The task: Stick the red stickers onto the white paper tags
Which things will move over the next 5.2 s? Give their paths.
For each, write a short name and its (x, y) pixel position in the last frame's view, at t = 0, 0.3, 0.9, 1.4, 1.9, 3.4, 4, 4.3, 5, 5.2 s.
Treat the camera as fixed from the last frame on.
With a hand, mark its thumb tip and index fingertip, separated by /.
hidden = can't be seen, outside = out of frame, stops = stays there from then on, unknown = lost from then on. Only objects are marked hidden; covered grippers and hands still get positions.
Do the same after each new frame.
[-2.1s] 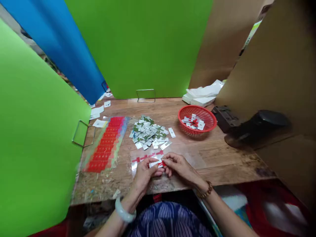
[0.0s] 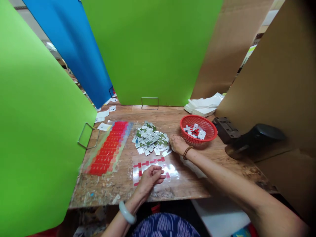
white paper tag: (172, 142) (173, 143) (153, 161) (152, 165) (150, 164) (148, 164) (156, 169) (158, 169) stops
red sticker: hidden hidden hidden hidden hidden (157, 161) (161, 170) stops
left hand: (163, 171)/(161, 169) (163, 169)/(161, 167) (155, 161)/(153, 163) (152, 165)/(149, 167) (151, 164)/(149, 164) (151, 165)/(149, 163) (157, 173)/(157, 166) (161, 174)/(160, 167) stops
right hand: (166, 141)/(167, 140) (175, 144)/(176, 145) (169, 161)/(168, 162) (165, 159)/(163, 158) (165, 160)/(163, 160) (163, 162)/(162, 165) (166, 169)/(166, 171) (168, 172)/(166, 173) stops

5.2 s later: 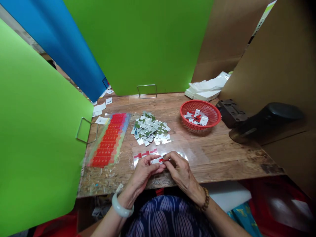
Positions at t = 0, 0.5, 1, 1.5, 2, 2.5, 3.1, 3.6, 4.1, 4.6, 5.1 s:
white paper tag: (166, 140) (166, 140) (166, 140) (166, 140) (166, 140) (166, 140) (166, 140) (166, 140) (166, 140) (165, 147) (154, 155)
left hand: (163, 164)/(160, 156) (161, 159)/(158, 156) (161, 160)/(158, 155) (161, 159)/(159, 155) (161, 159)/(159, 157) (160, 162)/(158, 159) (160, 161)/(159, 158) (162, 161)/(159, 156) (160, 161)/(158, 159) (158, 158)/(155, 154) (153, 155)/(152, 155)
right hand: (168, 162)/(165, 164) (163, 162)/(163, 164) (166, 158)/(165, 160) (167, 157)/(165, 160) (166, 159)/(165, 161) (169, 154)/(166, 155) (163, 162)/(163, 161) (162, 164)/(165, 164) (174, 140)/(172, 137) (172, 147)/(172, 148) (168, 156)/(166, 155)

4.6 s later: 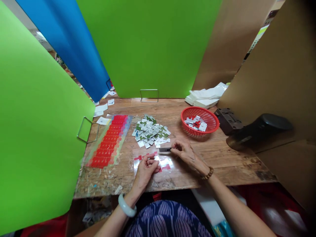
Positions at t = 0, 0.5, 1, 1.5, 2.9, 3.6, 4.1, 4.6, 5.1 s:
white paper tag: (165, 150) (154, 158) (152, 157) (152, 158) (158, 165) (159, 165) (158, 162) stops
left hand: (159, 161)/(155, 157) (154, 158)/(152, 158) (153, 159)/(151, 156) (153, 159)/(151, 156) (163, 170)/(160, 162) (164, 169)/(161, 161) (162, 163)/(159, 160) stops
right hand: (173, 150)/(173, 151) (168, 159)/(166, 158) (167, 158)/(165, 158) (168, 157)/(165, 156) (168, 165)/(167, 168) (170, 164)/(168, 167) (165, 165)/(166, 168) (168, 161)/(167, 164) (167, 162)/(166, 164)

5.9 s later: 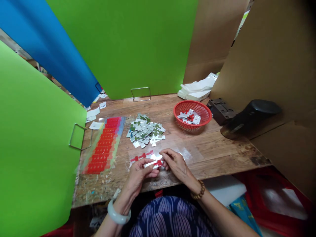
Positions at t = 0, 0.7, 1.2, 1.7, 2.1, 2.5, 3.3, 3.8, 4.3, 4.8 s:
white paper tag: hidden (160, 138) (159, 138) (155, 157) (152, 159) (152, 159) (152, 159) (152, 159) (152, 159) (154, 164)
left hand: (156, 165)/(154, 162) (154, 159)/(153, 155) (155, 161)/(153, 159) (152, 156)/(154, 157) (153, 160)/(150, 158) (153, 160)/(150, 158) (153, 160)/(150, 158) (154, 159)/(150, 158) (152, 160)/(150, 157) (157, 167)/(155, 161)
right hand: (163, 155)/(160, 155) (180, 128)/(176, 129) (162, 140)/(163, 139) (163, 156)/(159, 160) (168, 164)/(165, 164) (168, 163)/(165, 165) (168, 162)/(166, 167) (166, 168)/(166, 170) (166, 167)/(167, 167) (162, 162)/(163, 163)

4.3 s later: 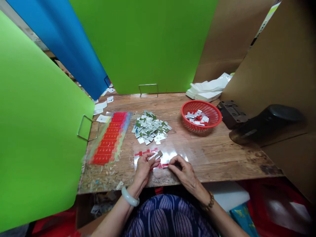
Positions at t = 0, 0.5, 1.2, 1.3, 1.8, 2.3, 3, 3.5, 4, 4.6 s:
left hand: (156, 158)/(154, 155) (161, 165)/(159, 158) (163, 165)/(160, 158) (163, 164)/(160, 158) (161, 161)/(158, 158) (160, 163)/(157, 159) (161, 162)/(158, 159) (161, 163)/(157, 160) (162, 160)/(160, 157) (164, 158)/(162, 157)
right hand: (170, 166)/(171, 166) (167, 160)/(168, 161) (167, 161)/(168, 163) (167, 161)/(168, 163) (166, 163)/(167, 165) (168, 160)/(168, 163) (168, 160)/(167, 162) (167, 156)/(169, 149) (163, 157)/(165, 162) (154, 131)/(151, 130)

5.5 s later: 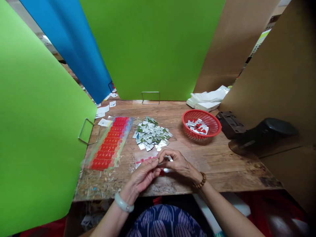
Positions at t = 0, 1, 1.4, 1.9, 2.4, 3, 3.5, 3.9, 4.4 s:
white paper tag: (160, 163) (151, 157) (149, 156) (147, 155) (147, 155) (152, 160) (156, 163) stops
red sticker: hidden hidden hidden (156, 156) (157, 156) (160, 161) (160, 164) stops
left hand: (158, 162)/(160, 160) (151, 159)/(148, 156) (151, 158)/(148, 154) (149, 157)/(146, 155) (149, 157)/(146, 155) (153, 163)/(152, 157) (159, 166)/(158, 159) (159, 166)/(158, 159) (163, 166)/(158, 160)
right hand: (160, 165)/(161, 165) (162, 155)/(161, 156) (164, 155)/(161, 155) (163, 154)/(161, 153) (163, 156)/(161, 159) (163, 161)/(166, 162) (167, 164)/(167, 165) stops

